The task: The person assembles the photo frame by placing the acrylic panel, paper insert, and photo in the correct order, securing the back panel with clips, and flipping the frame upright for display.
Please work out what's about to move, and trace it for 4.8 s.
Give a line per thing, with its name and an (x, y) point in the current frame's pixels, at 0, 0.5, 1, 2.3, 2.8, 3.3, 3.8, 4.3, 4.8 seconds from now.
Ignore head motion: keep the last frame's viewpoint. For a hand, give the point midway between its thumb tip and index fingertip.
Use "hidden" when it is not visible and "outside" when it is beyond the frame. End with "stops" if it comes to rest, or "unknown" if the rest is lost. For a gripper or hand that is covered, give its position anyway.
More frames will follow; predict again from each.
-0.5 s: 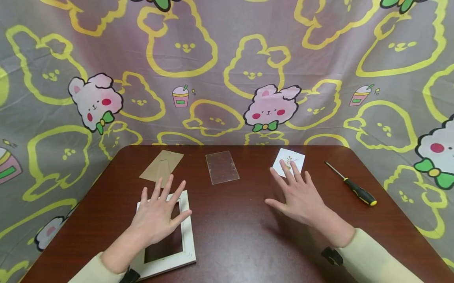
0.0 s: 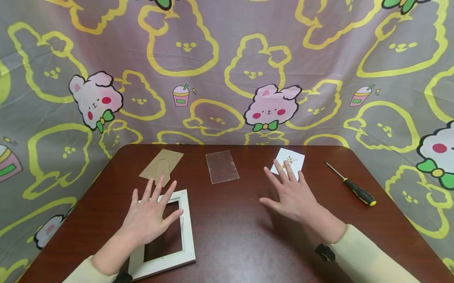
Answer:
right hand: (263, 184) (250, 184) (235, 183) (207, 189) (201, 200) (195, 205) (190, 208) (186, 211) (183, 208)

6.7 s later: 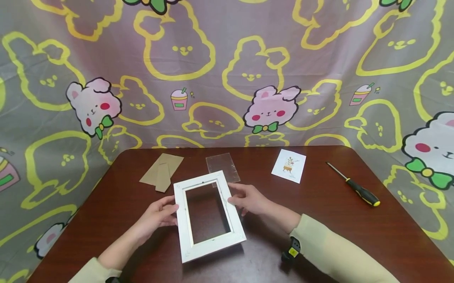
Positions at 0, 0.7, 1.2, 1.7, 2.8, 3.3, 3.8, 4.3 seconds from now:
white photo frame: (207, 213) (226, 211) (237, 210) (245, 209) (255, 212) (255, 213) (255, 213) (256, 217)
left hand: (177, 202) (198, 197) (208, 194) (217, 193) (230, 190) (231, 192) (230, 194) (231, 197)
right hand: (227, 194) (244, 198) (254, 198) (261, 198) (268, 199) stops

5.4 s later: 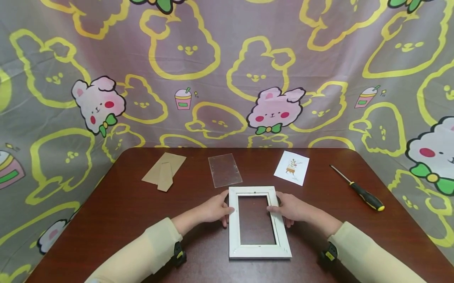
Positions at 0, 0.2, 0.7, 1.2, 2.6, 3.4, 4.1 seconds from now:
left hand: (232, 200) (232, 199) (232, 199) (231, 199) (213, 165) (215, 167) (216, 167)
right hand: (268, 202) (270, 192) (267, 186) (265, 191) stops

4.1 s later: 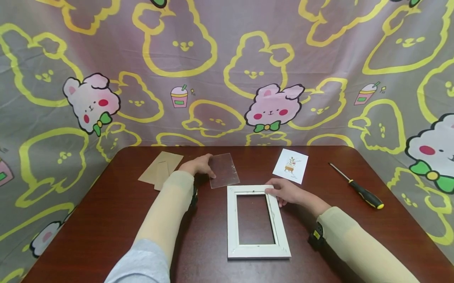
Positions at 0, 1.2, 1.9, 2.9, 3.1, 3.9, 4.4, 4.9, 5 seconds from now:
left hand: (213, 166) (209, 165) (205, 166) (203, 166) (204, 167) (212, 165) (213, 164) (210, 164) (209, 165)

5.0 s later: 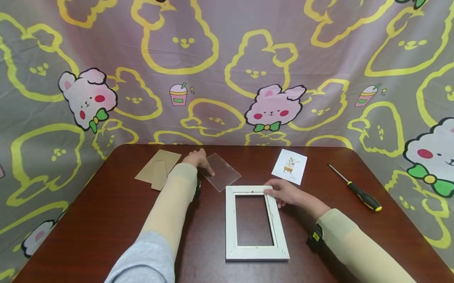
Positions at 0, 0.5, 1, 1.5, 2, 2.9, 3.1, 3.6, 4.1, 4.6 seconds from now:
clear acrylic panel: (219, 171) (219, 171) (219, 171) (218, 171) (215, 166) (213, 161) (215, 162) (227, 170) (237, 177) (244, 186)
left hand: (208, 164) (208, 165) (206, 158) (207, 169) (203, 158) (197, 149) (200, 150) (211, 157) (222, 163) (231, 169)

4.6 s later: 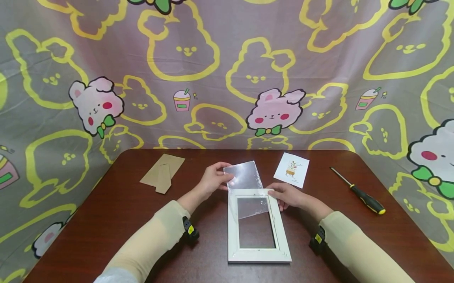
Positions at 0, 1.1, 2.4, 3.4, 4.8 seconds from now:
clear acrylic panel: (246, 189) (252, 202) (255, 218) (256, 221) (256, 223)
left hand: (233, 173) (243, 183) (247, 197) (245, 200) (243, 201)

